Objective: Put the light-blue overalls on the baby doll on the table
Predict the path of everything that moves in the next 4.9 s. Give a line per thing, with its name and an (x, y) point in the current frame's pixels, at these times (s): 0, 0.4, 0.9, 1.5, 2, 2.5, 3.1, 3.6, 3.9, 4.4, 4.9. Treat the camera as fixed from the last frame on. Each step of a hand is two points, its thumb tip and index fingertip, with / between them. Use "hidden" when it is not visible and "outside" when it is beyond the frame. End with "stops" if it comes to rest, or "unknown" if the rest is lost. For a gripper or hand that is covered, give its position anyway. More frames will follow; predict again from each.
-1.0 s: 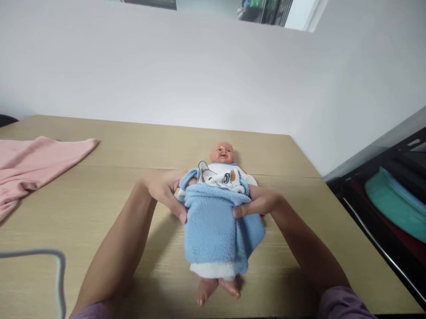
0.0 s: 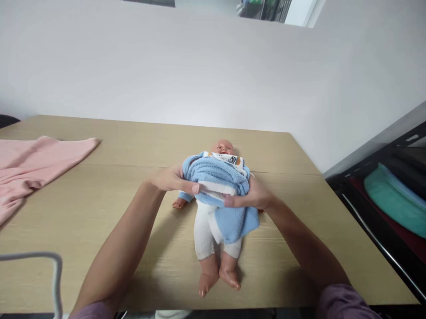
light-blue overalls: (221, 188) (236, 205) (226, 250) (225, 238) (220, 257) (215, 262) (218, 261) (219, 245) (221, 233) (234, 237) (238, 245)
left hand: (204, 193)/(197, 198) (225, 197)/(226, 177) (211, 246)/(208, 233) (216, 234)/(215, 222) (207, 244)/(205, 241) (204, 257)/(204, 258) (202, 263)/(201, 245) (197, 244)/(199, 228) (196, 224)/(196, 219) (197, 217)/(198, 218) (238, 232)/(235, 216)
right hand: (222, 203)/(218, 186) (236, 198)/(232, 189) (228, 248)/(234, 245) (228, 232)/(228, 213) (219, 256)/(219, 226) (219, 264)/(217, 254) (223, 262)/(215, 246) (222, 250)/(214, 245) (217, 241)/(210, 216) (245, 226)/(235, 207) (243, 232)/(242, 219)

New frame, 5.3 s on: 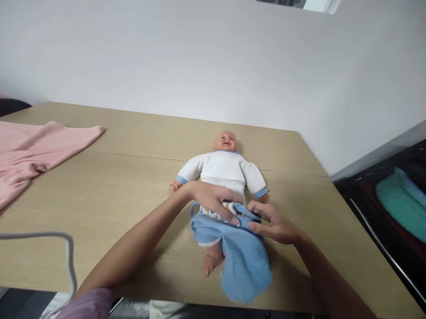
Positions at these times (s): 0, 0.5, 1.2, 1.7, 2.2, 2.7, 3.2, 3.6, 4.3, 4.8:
light-blue overalls: (234, 241) (236, 240) (237, 237) (235, 226) (234, 224) (233, 219) (234, 220) (240, 239) (238, 244) (240, 247)
left hand: (240, 227)/(235, 216) (233, 236)/(234, 226) (229, 231)/(232, 227) (214, 242)/(226, 230) (237, 221)/(240, 221) (227, 224)/(233, 220) (241, 238)/(240, 229) (240, 249)/(241, 240) (236, 240)/(236, 222) (237, 247)/(240, 219)
right hand: (247, 227)/(246, 224) (264, 237)/(245, 226) (260, 222)/(243, 219) (264, 221)/(255, 222) (259, 243)/(236, 227) (246, 220)/(240, 206) (254, 213)/(247, 207) (250, 255)/(246, 251) (250, 261)/(247, 239) (246, 266)/(250, 239)

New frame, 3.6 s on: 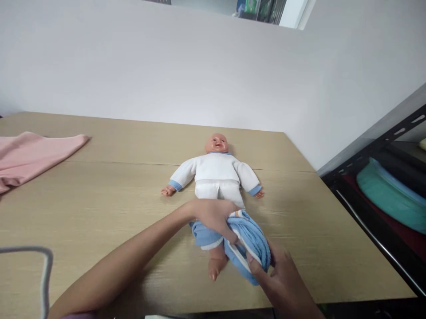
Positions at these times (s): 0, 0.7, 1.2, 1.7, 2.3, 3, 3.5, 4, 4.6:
light-blue overalls: (238, 237) (236, 244) (238, 248) (242, 246) (239, 233) (227, 228) (226, 214) (226, 212) (220, 210)
left hand: (239, 246)/(239, 238) (235, 240)/(233, 222) (236, 247)/(237, 219) (237, 250)/(247, 220) (243, 240)/(250, 217) (218, 227)/(213, 215) (209, 205)/(208, 196) (202, 188)/(202, 190) (206, 182)/(205, 184)
right hand: (249, 252)/(245, 250) (250, 260)/(245, 238) (246, 266)/(248, 238) (254, 256)/(251, 238) (252, 242)/(257, 226) (252, 220)/(252, 219) (243, 192)/(241, 191) (243, 190)/(243, 191) (233, 188)/(236, 186)

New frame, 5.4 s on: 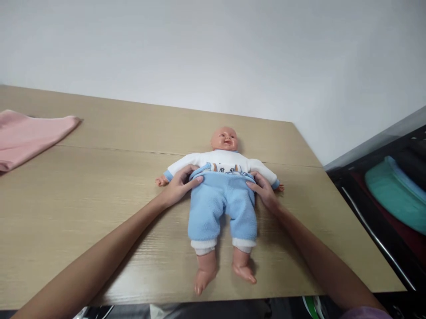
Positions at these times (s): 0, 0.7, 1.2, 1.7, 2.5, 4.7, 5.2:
left hand: (204, 177)/(201, 177) (202, 178)/(200, 180) (200, 169)/(200, 174) (198, 165)/(196, 166) (194, 170)/(194, 170) (208, 144)/(207, 146) (207, 153)/(203, 154)
right hand: (246, 181)/(247, 182) (248, 180)/(244, 180) (251, 177)/(249, 175) (252, 171)/(251, 176) (186, 167)/(177, 166) (221, 157)/(231, 156) (252, 169)/(253, 164)

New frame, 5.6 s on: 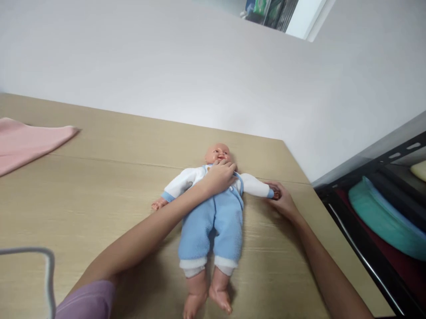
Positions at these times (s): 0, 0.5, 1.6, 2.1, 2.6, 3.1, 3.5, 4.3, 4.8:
left hand: (236, 177)/(235, 175) (242, 181)/(242, 178) (238, 178)/(236, 176) (230, 170)/(230, 167) (224, 171)/(229, 168) (230, 173)/(232, 166) (241, 179)/(239, 179) (247, 189)/(246, 180) (244, 183)/(245, 174)
right hand: (261, 199)/(265, 185) (240, 178)/(247, 163) (249, 181)/(246, 184) unknown

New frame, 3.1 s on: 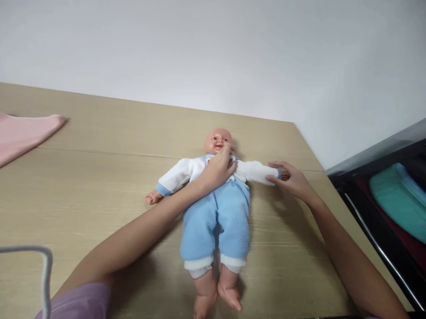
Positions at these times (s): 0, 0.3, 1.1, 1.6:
left hand: (234, 163)/(236, 155) (246, 170)/(244, 169) (254, 180)/(252, 170) (250, 173)/(251, 163)
right hand: (267, 177)/(268, 165) (249, 194)/(247, 187) (263, 186)/(267, 169) (266, 188)/(273, 165)

